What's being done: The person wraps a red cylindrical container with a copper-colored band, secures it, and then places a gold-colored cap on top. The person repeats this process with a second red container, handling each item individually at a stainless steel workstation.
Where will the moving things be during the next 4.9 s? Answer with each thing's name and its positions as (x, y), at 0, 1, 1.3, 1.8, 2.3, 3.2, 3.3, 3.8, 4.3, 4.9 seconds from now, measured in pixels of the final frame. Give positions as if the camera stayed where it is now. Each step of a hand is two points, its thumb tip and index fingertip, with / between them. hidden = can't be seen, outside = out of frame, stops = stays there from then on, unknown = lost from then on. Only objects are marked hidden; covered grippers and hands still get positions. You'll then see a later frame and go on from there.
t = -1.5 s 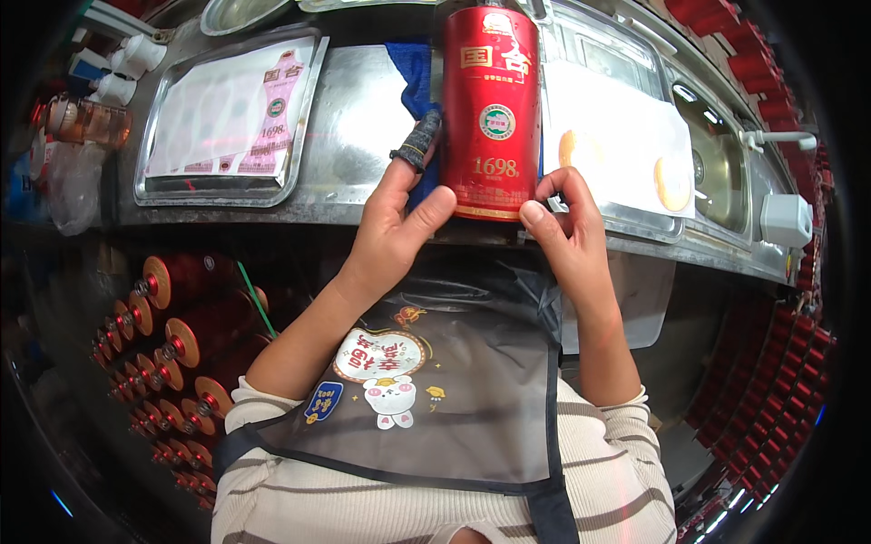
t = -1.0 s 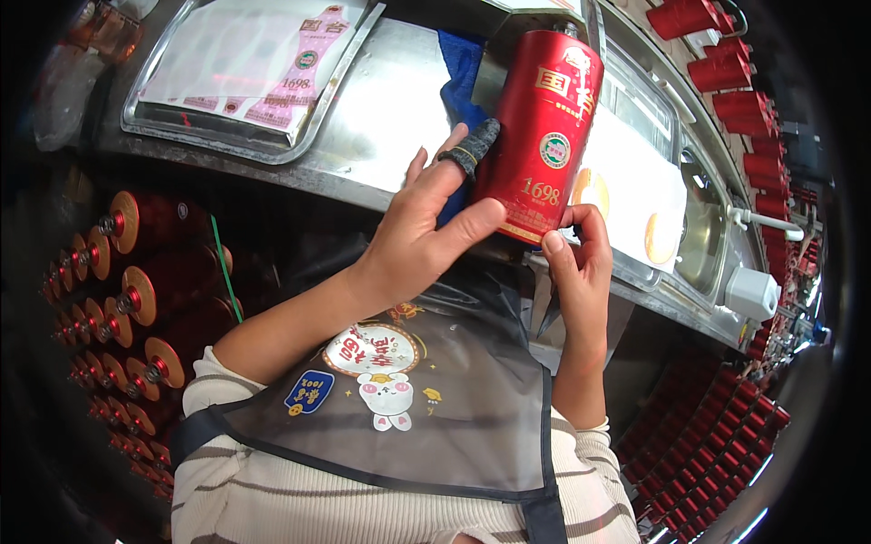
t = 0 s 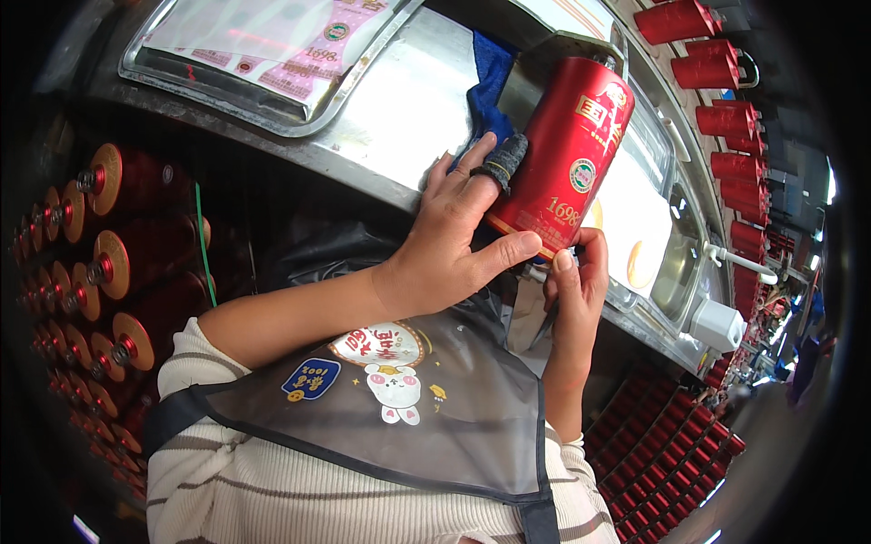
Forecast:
red bottle with gold lettering: (565, 156) (562, 152) (563, 150) (553, 143) (550, 149) (559, 149) (559, 142) (540, 146) (553, 147) (553, 149)
thin copper-colored band: (517, 237) (520, 232) (518, 235) (496, 227) (511, 237) (525, 247) (527, 247) (514, 244) (523, 247) (511, 243)
left hand: (532, 240)/(501, 208) (471, 269)/(435, 251) (478, 277)/(451, 239) (485, 275)/(511, 244) (484, 238)/(521, 179) (523, 250)/(543, 241) (511, 240)/(560, 217) (451, 249)/(470, 216) (466, 246)/(509, 231) (484, 241)/(513, 192)
right hand: (556, 247)/(567, 245) (555, 242)/(563, 244) (545, 241)/(557, 245) (533, 241)/(546, 236) (543, 269)/(552, 273) (546, 251)/(549, 256) (541, 257)/(542, 261) (550, 261)/(550, 266) (553, 259)/(554, 266) (547, 260)/(546, 265)

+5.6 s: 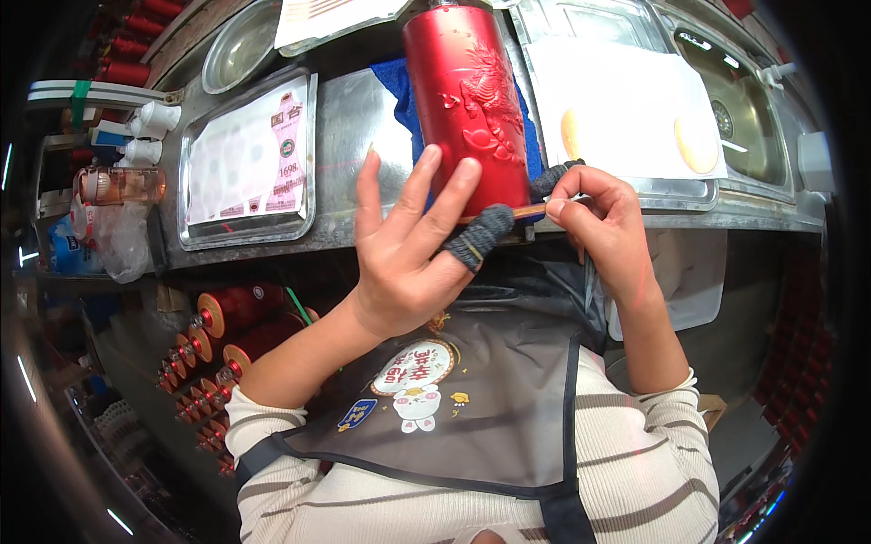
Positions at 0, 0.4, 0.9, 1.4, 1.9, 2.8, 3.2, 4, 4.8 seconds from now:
thin copper-colored band: (523, 211) (496, 217) (510, 216) (496, 218) (504, 218) (500, 219) (507, 218) (507, 217) (515, 211)
left hand: (466, 237)/(484, 217) (485, 224)/(466, 164) (462, 245)/(471, 214) (483, 226)/(466, 173) (452, 244)/(462, 213) (455, 254)/(434, 215) (453, 254)/(438, 219) (453, 243)/(455, 215) (454, 237)/(461, 218)
right hand: (548, 207)/(554, 212) (541, 210)/(546, 215) (546, 211)/(552, 217) (532, 211)/(540, 213) (540, 209)/(545, 218) (465, 227)/(522, 177) (474, 217)/(527, 174) (487, 219)/(521, 174) (498, 208)/(518, 177)

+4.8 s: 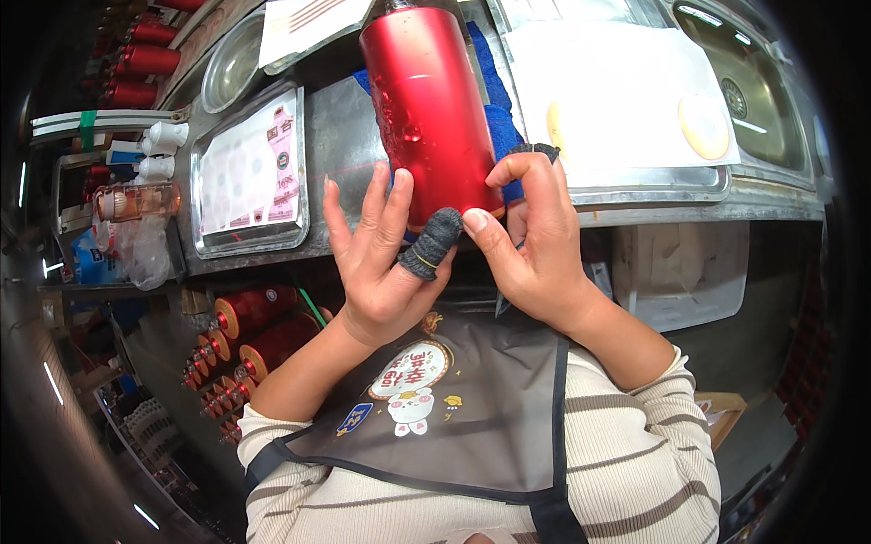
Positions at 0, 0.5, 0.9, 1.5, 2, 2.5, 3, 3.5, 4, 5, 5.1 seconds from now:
red bottle with gold lettering: (431, 116) (433, 115) (430, 117) (428, 112) (427, 97) (432, 118) (429, 120) (444, 113) (447, 109) (482, 129) (473, 148)
thin copper-colored band: (495, 214) (429, 229) (472, 221) hidden hidden (450, 219) (442, 214) (463, 211) (469, 212) (531, 221) (531, 242)
dark blue scraper card: (502, 301) (507, 302) (518, 291) (509, 300) hidden hidden hidden hidden hidden hidden hidden
left hand: (439, 241)/(441, 223) (446, 238)/(445, 224) (438, 246)/(437, 216) (431, 248)/(434, 224) (474, 230)/(487, 190) (469, 216)/(403, 144) (417, 211)/(384, 170) (460, 209)/(395, 147) (478, 216)/(420, 157) (365, 13)/(383, 31) (350, 35)/(364, 49)
right hand: (474, 213)/(492, 179) (488, 211)/(494, 179) (496, 201)/(495, 175) (477, 218)/(491, 175) (524, 212)/(522, 184) (497, 255)/(493, 234) (495, 249)/(498, 225) (513, 248)/(513, 226) (509, 268)/(502, 251) (510, 227)/(527, 107) (510, 243)/(523, 119)

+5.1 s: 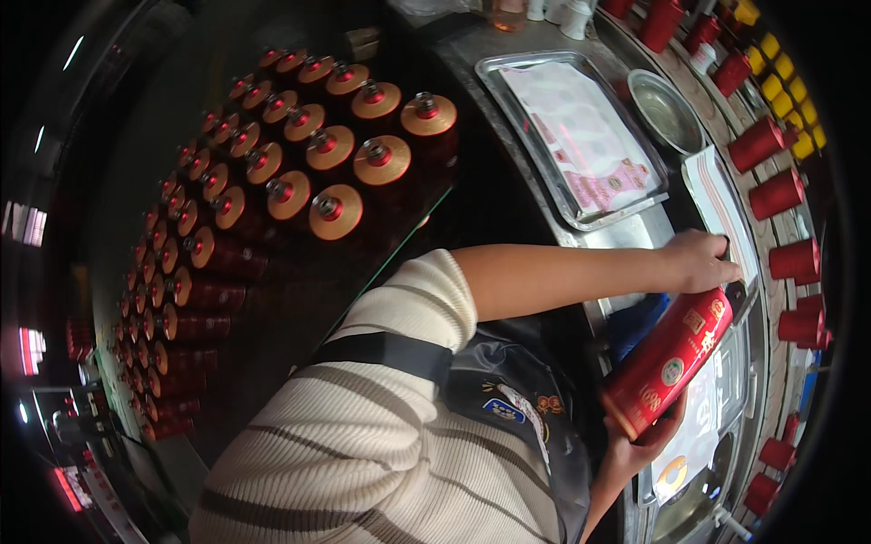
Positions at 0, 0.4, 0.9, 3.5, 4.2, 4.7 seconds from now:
red bottle with gold lettering: (670, 360) (375, 325) (273, 252) hidden hidden hidden
plain red bottle: hidden hidden hidden (624, 230) (604, 209) (648, 236)
gold ring-shaped decal: hidden hidden hidden (674, 480) (704, 496) (682, 492)
dark blue scraper card: hidden hidden hidden (635, 496) (665, 511) (651, 508)
left hand: (733, 278)/(714, 270) (342, 265)/(324, 248) (261, 231)/(249, 236) (600, 235)/(626, 150) (580, 217)/(598, 135) (627, 267)/(647, 166)
right hand: (614, 403)/(686, 383) (545, 347)/(578, 271) (567, 326)/(606, 269) (666, 483)/(661, 490) (694, 499)/(690, 500) (677, 496)/(671, 502)

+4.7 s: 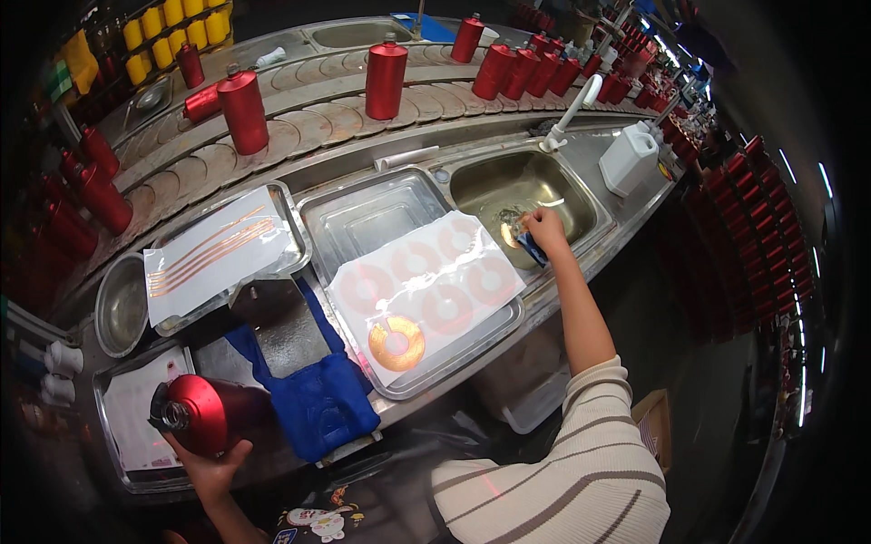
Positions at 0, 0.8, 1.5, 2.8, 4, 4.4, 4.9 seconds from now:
plain red bottle: (218, 415) (220, 413) (220, 413) (217, 404) (214, 406) (218, 401) (223, 398)
gold ring-shaped decal: (513, 231) (359, 401) (210, 397) (220, 399) (214, 401) (214, 396) (216, 393)
dark blue scraper card: (532, 249) (428, 435) (276, 387) (267, 406) hidden hidden hidden
left hand: (247, 446)/(162, 394) (330, 425)/(307, 392) (197, 430)/(164, 419) (215, 425)/(180, 384) (211, 428)/(176, 385) (249, 448)/(210, 417) (234, 446)/(209, 416)
right hand: (520, 218)/(527, 223) (378, 391)/(366, 366) (219, 351)/(194, 306) (231, 391)/(212, 322) (229, 397)/(203, 333) (230, 397)/(206, 327) (225, 396)/(201, 323)

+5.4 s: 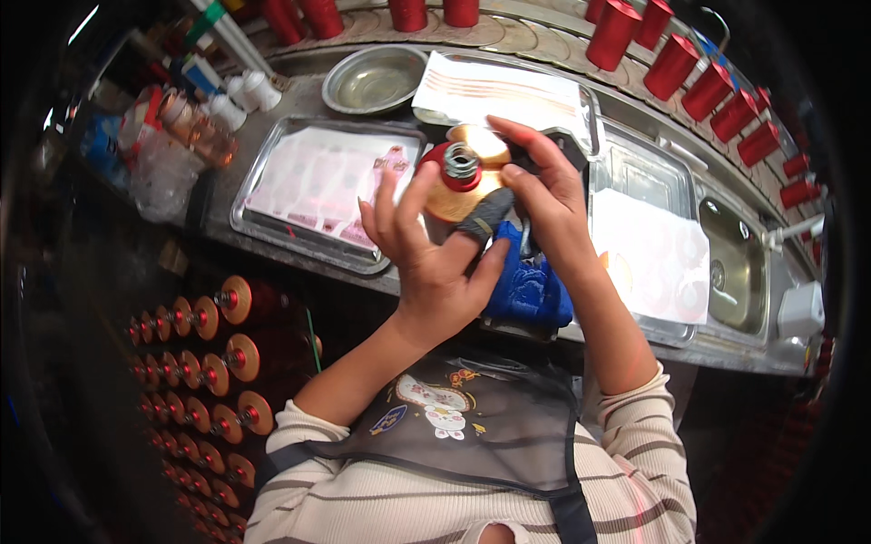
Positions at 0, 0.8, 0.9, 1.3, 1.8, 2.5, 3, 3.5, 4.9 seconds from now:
gold ring-shaped decal: (465, 177) (459, 188) (456, 189) (455, 190) (454, 191) (455, 190) (452, 190) (453, 192) (456, 183)
dark blue scraper card: hidden hidden hidden hidden hidden hidden hidden (522, 226) (531, 157)
left hand: (494, 245)/(483, 223) (471, 254)/(434, 154) (467, 255)/(434, 153) (460, 250)/(436, 153) (453, 200)/(450, 146) (447, 209)/(447, 151) (446, 207)/(446, 149) (450, 214)/(442, 154) (466, 199)/(452, 147)
right hand: (503, 173)/(489, 122) (483, 186)/(496, 115) (483, 188)/(495, 118) (483, 190)/(498, 119) (476, 189)/(485, 155) (470, 208)/(480, 163) (475, 194)/(479, 164) (466, 215)/(481, 165) (519, 155)/(527, 131)

